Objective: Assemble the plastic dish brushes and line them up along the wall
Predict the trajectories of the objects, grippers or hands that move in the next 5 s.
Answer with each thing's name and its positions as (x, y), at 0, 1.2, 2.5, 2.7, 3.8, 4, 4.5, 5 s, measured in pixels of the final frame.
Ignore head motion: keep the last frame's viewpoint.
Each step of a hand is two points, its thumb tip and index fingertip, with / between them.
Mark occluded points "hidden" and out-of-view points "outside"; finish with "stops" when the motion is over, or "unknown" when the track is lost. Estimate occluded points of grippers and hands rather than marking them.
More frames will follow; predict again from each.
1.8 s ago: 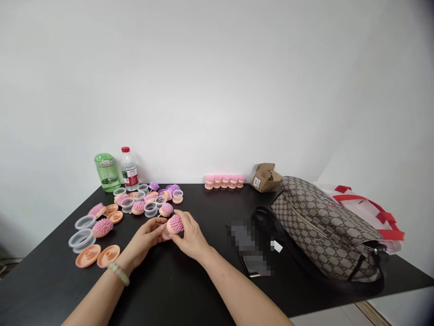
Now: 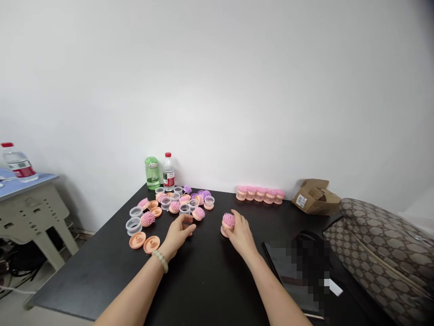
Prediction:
assembled pink dish brush: (228, 225) (231, 192) stops
pink bristle brush head: (199, 214) (199, 214) (187, 225) (192, 230) (209, 224) (206, 227) (203, 231) (204, 232)
clear plastic brush body: (185, 211) (185, 211) (186, 216) (190, 219) (192, 224) (193, 226) (192, 229) (193, 230)
left hand: (198, 225)/(194, 220) (192, 220)/(188, 214) (182, 209)/(182, 209) (188, 212)/(192, 216) (194, 219)/(193, 219) (193, 220)/(194, 221) (195, 225)/(195, 223) (197, 225)/(196, 224)
right hand: (225, 226)/(229, 210) (230, 194)/(235, 192) (181, 231)/(179, 218) (186, 238)/(186, 224) (202, 230)/(210, 215) (201, 232)/(207, 218) (200, 236)/(204, 221) (201, 236)/(205, 221)

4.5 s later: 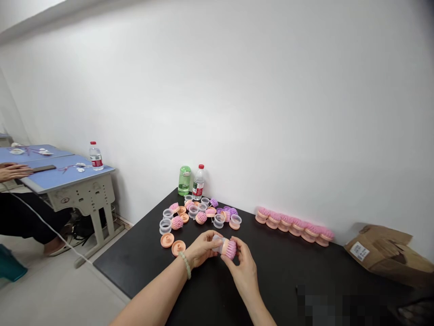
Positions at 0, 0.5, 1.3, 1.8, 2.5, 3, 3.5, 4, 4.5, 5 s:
pink bristle brush head: (229, 249) (231, 251) (225, 252) (234, 252) (237, 249) (239, 248) (238, 247) (237, 247) stops
clear plastic brush body: (218, 244) (220, 243) (217, 248) (225, 243) (225, 241) (227, 241) (226, 243) stops
left hand: (224, 241)/(223, 239) (226, 241)/(224, 241) (226, 233)/(221, 249) (231, 240)/(229, 243) (227, 243)/(227, 235) (227, 243)/(227, 235) (227, 244)/(226, 234) (227, 241)/(224, 233) (225, 237)/(225, 236) (224, 236)/(224, 239)
right hand: (226, 253)/(231, 239) (228, 254)/(233, 239) (231, 257)/(224, 239) (226, 253)/(236, 237) (228, 252)/(238, 239) (231, 250)/(241, 238) stops

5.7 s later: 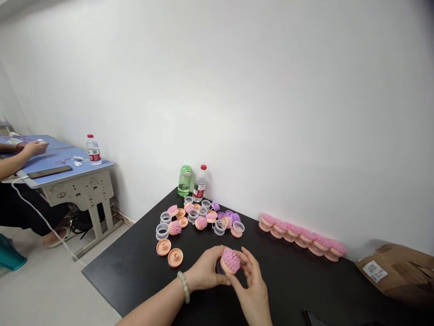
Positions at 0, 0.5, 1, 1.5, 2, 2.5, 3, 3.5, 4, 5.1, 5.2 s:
pink bristle brush head: (231, 262) (190, 219) (180, 214) (202, 228) (217, 248) (221, 253) (220, 253) (220, 253) (222, 258) (222, 255) (221, 254)
clear plastic brush body: (222, 265) (197, 224) (188, 222) (211, 240) (228, 257) (233, 263) (231, 263) (229, 263) (231, 266) (230, 262) (230, 263)
round peach plastic lid: (175, 257) (175, 257) (172, 257) (205, 262) (240, 267) (239, 269) (237, 268) (233, 268) (236, 273) (235, 265) (234, 266)
left hand: (234, 288)/(235, 257) (201, 223)/(195, 217) (184, 216)/(182, 216) (212, 235)/(208, 224) (230, 262)/(222, 243) (233, 267)/(224, 254) (233, 260)/(222, 256) (233, 263)/(226, 258) (236, 267)/(229, 260) (234, 259)/(226, 260) (231, 253)/(226, 259)
right hand: (231, 268)/(242, 249) (236, 243)/(238, 234) (189, 261)/(182, 247) (191, 267)/(190, 249) (237, 274)/(239, 255) (236, 272)/(240, 257) (235, 274)/(239, 255) (232, 275)/(237, 257) (231, 276)/(237, 262) (232, 272)/(235, 251) (232, 275)/(236, 251)

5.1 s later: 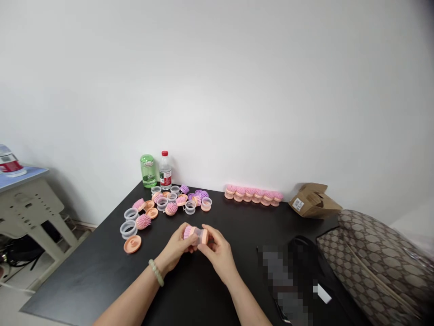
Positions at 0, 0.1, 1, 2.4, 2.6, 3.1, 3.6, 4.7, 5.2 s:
pink bristle brush head: (189, 234) (188, 233) (189, 233) (189, 232) (191, 234) (202, 236) (211, 227) hidden (220, 189)
clear plastic brush body: (197, 236) (197, 237) (198, 236) (198, 236) (199, 238) (201, 244) (209, 234) hidden (219, 193)
round peach plastic lid: (204, 237) (204, 238) (205, 238) (204, 238) (203, 240) (205, 239) (207, 238) hidden (218, 196)
left hand: (199, 233)/(194, 236) (196, 230)/(194, 235) (192, 228)/(193, 231) (196, 237)/(192, 221) (199, 243)/(192, 221) (199, 249)/(201, 227) (197, 249)/(198, 231) (193, 245)/(195, 232) (190, 241)/(192, 229)
right hand: (200, 244)/(201, 226) (201, 247)/(202, 226) (201, 243)/(205, 230) (201, 245)/(203, 228) (202, 249)/(202, 230) (203, 247)/(201, 235) (215, 236)/(219, 223) unknown

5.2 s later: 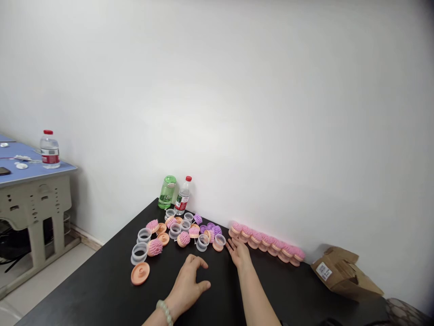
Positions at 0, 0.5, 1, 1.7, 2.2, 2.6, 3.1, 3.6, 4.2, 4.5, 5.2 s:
clear plastic brush body: (220, 241) (210, 254) (200, 273) (199, 273) (205, 277) (207, 280) (208, 281) (208, 282) (211, 282) (209, 284) (212, 296)
round peach plastic lid: (218, 246) (209, 260) (198, 278) (197, 275) (200, 277) (201, 278) (200, 279) (201, 280) (203, 280) (203, 282) hidden
pink bristle brush head: (209, 235) (209, 235) (209, 237) (209, 252) (214, 268) (219, 284) (221, 284) (221, 283) (222, 283) (221, 284) (219, 285)
left hand: (205, 286)/(208, 270) (202, 277)/(204, 265) (200, 288)/(204, 263) (196, 283)/(202, 271) (204, 293)/(208, 271) (208, 295)/(208, 274) (211, 298)/(213, 274) (216, 299)/(214, 273) (220, 300)/(216, 274) (217, 304)/(215, 277) (218, 319)/(219, 276)
right hand: (232, 232)/(231, 231) (212, 248)/(213, 250) (215, 246)/(209, 230) (209, 259)/(209, 252) unknown

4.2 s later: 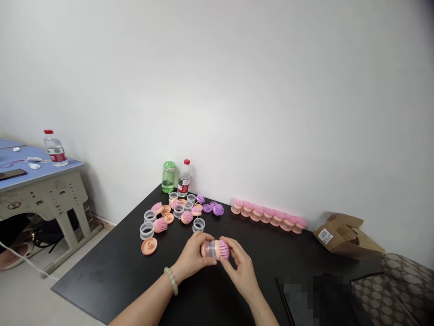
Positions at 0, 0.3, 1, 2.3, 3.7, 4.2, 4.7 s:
clear plastic brush body: (211, 250) (210, 251) (213, 260) (212, 246) (210, 239) (216, 251) (216, 257)
round peach plastic lid: (204, 249) (204, 250) hidden (218, 249) (234, 244) (225, 254) (226, 260)
pink bristle brush head: (222, 250) (221, 250) (219, 252) (204, 240) (202, 244) (204, 251) hidden
left hand: (219, 263)/(215, 243) (217, 266)/(215, 245) (218, 278)/(219, 245) (218, 251)/(209, 236) (211, 239)/(211, 239) (222, 259)/(220, 247) (218, 262)/(216, 253)
right hand: (221, 254)/(220, 240) (219, 255)/(218, 240) (219, 258)/(220, 237) (216, 254)/(216, 244) (228, 249)/(232, 236) (219, 266)/(223, 240) (221, 276)/(223, 243)

